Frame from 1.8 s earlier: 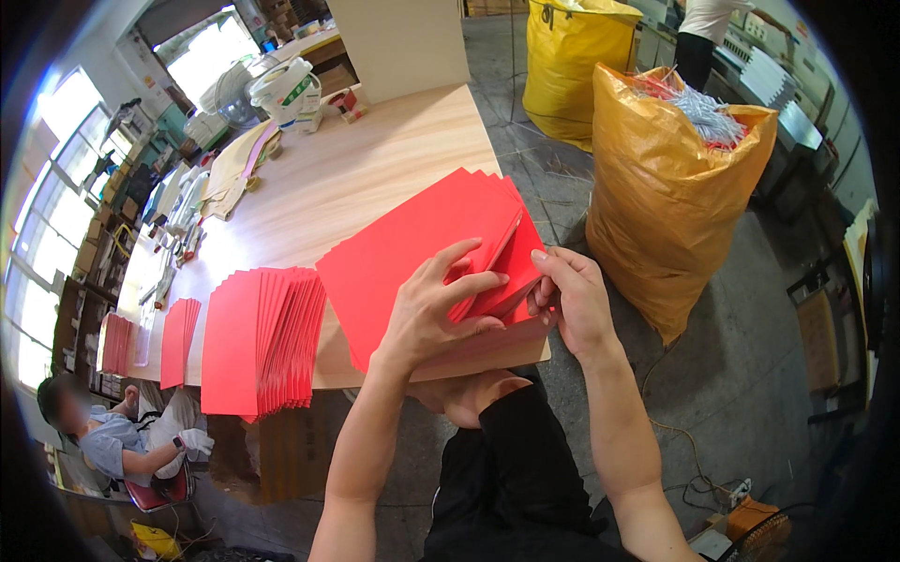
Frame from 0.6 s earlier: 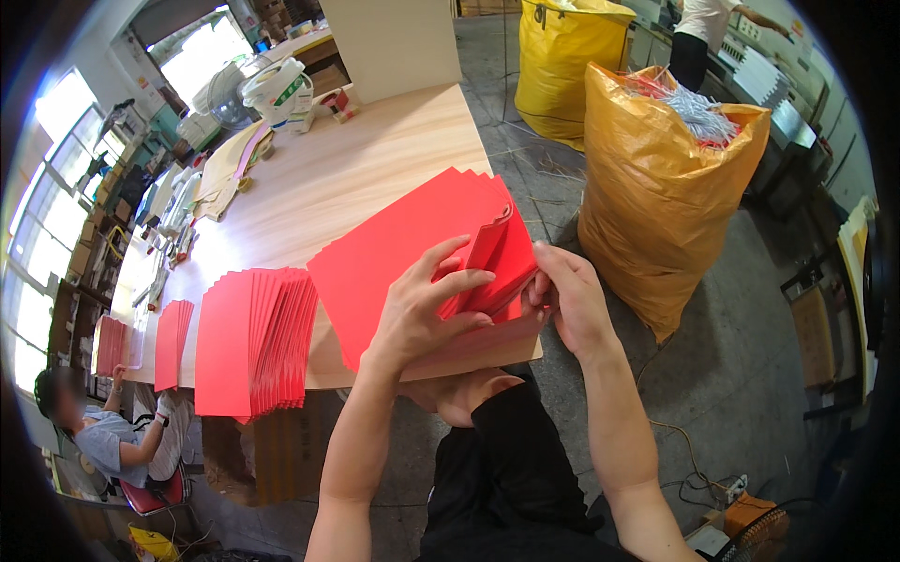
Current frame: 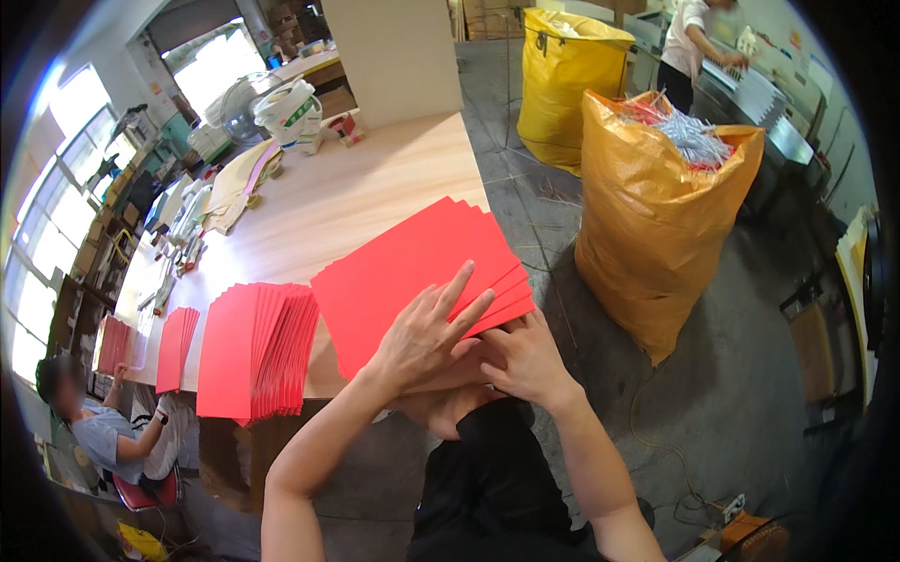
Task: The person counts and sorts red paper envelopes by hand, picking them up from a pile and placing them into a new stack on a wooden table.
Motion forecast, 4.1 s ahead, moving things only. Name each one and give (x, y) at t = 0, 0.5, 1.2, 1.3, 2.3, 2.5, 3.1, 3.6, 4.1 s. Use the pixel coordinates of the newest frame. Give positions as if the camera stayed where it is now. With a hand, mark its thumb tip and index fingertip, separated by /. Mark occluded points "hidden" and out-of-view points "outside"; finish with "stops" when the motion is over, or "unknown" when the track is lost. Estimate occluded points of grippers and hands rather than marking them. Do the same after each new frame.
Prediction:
batch of red envelopes: (415, 278) (417, 281) (438, 302) (440, 303) (229, 352) (226, 358) hidden hidden hidden
left hand: (468, 343)/(497, 297) (362, 364)/(353, 334) (402, 374)/(413, 353) (405, 372)/(411, 350) (219, 403)/(235, 400) (238, 429)/(248, 427) (341, 346)/(352, 318) (421, 306)/(424, 293) (445, 313)/(451, 305)
right hand: (485, 361)/(476, 324) (478, 360)/(475, 318) (486, 352)/(489, 314) (494, 346)/(494, 309) (557, 465)/(560, 469) (550, 460)/(553, 465) (552, 477)/(556, 483) (549, 310)/(558, 332) (505, 289)/(530, 312)

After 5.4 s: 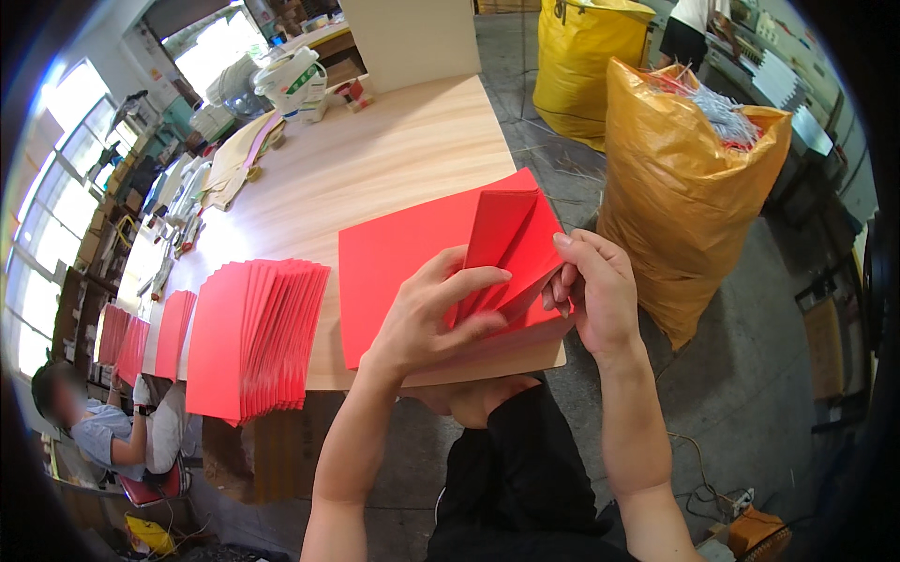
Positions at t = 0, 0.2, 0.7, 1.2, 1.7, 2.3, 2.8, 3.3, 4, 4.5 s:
left hand: (490, 310)/(504, 274) (502, 330)/(499, 280) (497, 323)/(494, 276) (502, 330)/(519, 270) (501, 308)/(499, 275) (485, 293)/(508, 269) (511, 332)/(505, 280) (499, 301)/(512, 260) (507, 324)/(509, 272) (507, 312)/(513, 259)
right hand: (559, 233)/(571, 276) (562, 234)/(568, 277) (583, 247)/(584, 283) (517, 345)/(506, 312) (532, 324)/(529, 301) (542, 257)/(563, 282) (563, 245)/(567, 285) (551, 247)/(560, 282) (535, 316)/(539, 296) (518, 338)/(512, 303)

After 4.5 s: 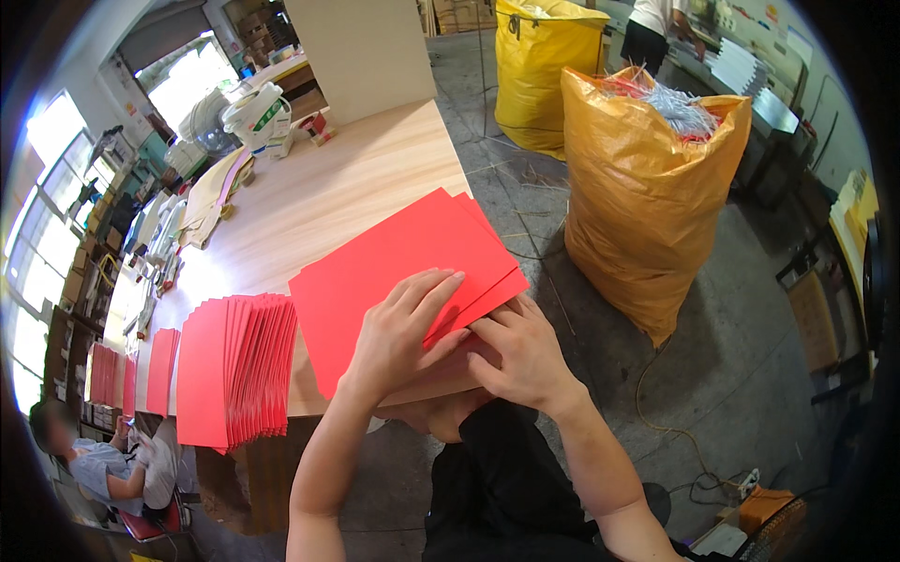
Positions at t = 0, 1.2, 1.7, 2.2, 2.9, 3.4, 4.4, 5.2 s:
batch of red envelopes: (405, 281) (382, 282) (385, 283) (384, 284) (399, 281) (396, 280) (379, 286) (382, 285)
left hand: (462, 330)/(461, 279) (466, 344)/(462, 296) (453, 332)/(461, 290) (466, 339)/(463, 296) (466, 343)/(476, 287) (467, 325)/(462, 265) (476, 342)/(471, 293) (458, 312)/(471, 275)
right hand: (474, 352)/(465, 321) (498, 262)/(504, 294) (497, 262)/(506, 299) (499, 259)/(510, 297) (489, 347)/(471, 323) (522, 313)/(532, 307) (501, 260)/(523, 296) (495, 270)/(510, 301)

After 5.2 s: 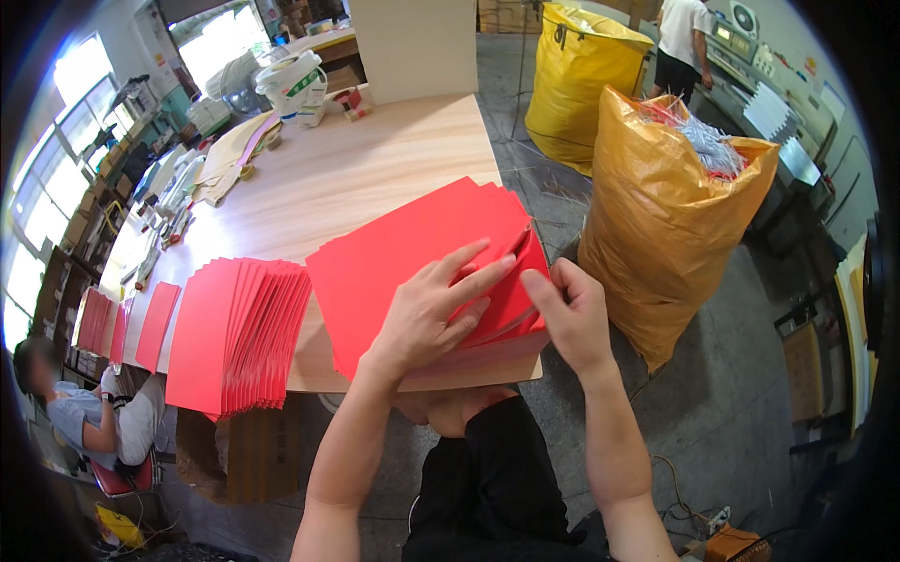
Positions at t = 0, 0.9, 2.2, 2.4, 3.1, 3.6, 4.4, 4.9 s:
left hand: (489, 305)/(511, 270) (497, 333)/(505, 288) (487, 303)/(523, 277) (492, 312)/(508, 288) (498, 337)/(506, 287) (497, 318)/(507, 289) (498, 333)/(504, 288) (492, 334)/(524, 272)
right hand: (534, 270)/(542, 302) (560, 284)/(567, 297) (529, 284)/(545, 301) (535, 269)/(543, 304) (548, 269)/(544, 305) (542, 269)/(547, 302) (576, 274)/(571, 311) (518, 350)/(504, 316)

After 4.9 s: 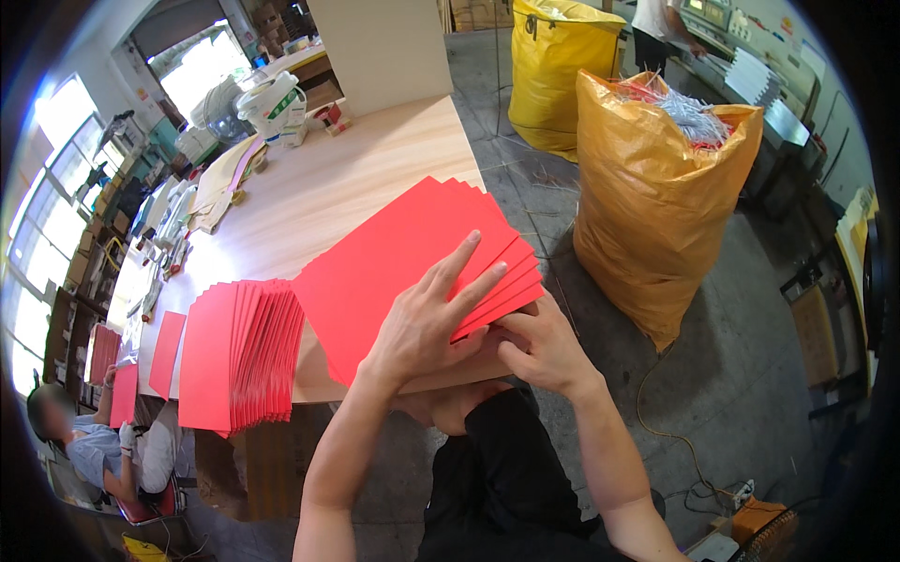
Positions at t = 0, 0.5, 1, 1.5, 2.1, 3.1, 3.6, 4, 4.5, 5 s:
batch of red envelopes: (411, 270) (401, 273) (401, 269) (400, 272) (396, 271) (397, 272) (394, 271) (391, 275) (407, 266) (408, 268)
left hand: (478, 330)/(500, 266) (475, 320)/(480, 267) (474, 326)/(477, 270) (467, 314)/(495, 274) (463, 315)/(481, 294) (463, 311)/(490, 286) (473, 335)/(486, 293) (472, 330)/(485, 290) (451, 329)/(486, 278) (372, 371)/(360, 355)
right hand: (505, 343)/(487, 311) (505, 337)/(485, 305) (506, 334)/(486, 302) (539, 306)/(562, 319) (515, 261)/(532, 295) (519, 269)/(527, 298) (523, 260)/(525, 291) (511, 318)/(518, 309) (484, 354)/(472, 316) (482, 351)/(479, 320)

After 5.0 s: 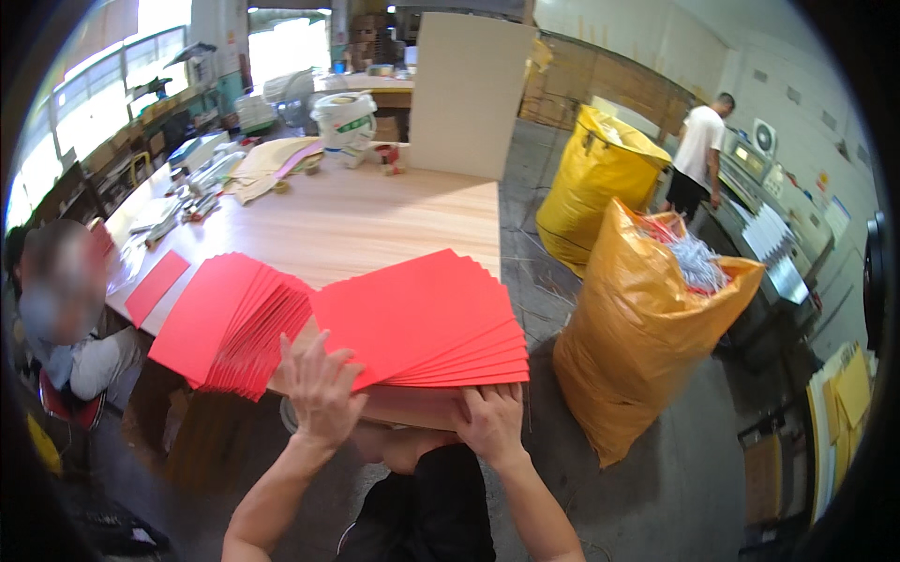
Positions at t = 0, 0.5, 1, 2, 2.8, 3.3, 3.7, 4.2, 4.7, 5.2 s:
batch of red envelopes: (419, 318) (421, 349) (364, 349) (207, 310) hidden hidden hidden hidden hidden hidden
fanned pile of red envelopes: (229, 323) (229, 323) (229, 323) (229, 323) (225, 317) (175, 296) (155, 287) (170, 285) stops
left hand: (357, 389)/(356, 371) (336, 429)/(330, 399) (321, 410)/(324, 391) (179, 365)/(189, 365) (297, 348)/(300, 338) (238, 321)/(242, 312) (204, 311)/(208, 307) (222, 317)/(220, 303) (429, 356)/(452, 345) (440, 358)/(456, 351)
right hand: (455, 406)/(461, 380) (450, 411)/(457, 387) (462, 402)/(471, 368) (474, 402)/(475, 366) (496, 418)/(489, 414) (516, 423)/(515, 410) (517, 429)/(511, 421) (498, 431)/(491, 432) (519, 381)/(528, 401) (496, 349)/(511, 376)

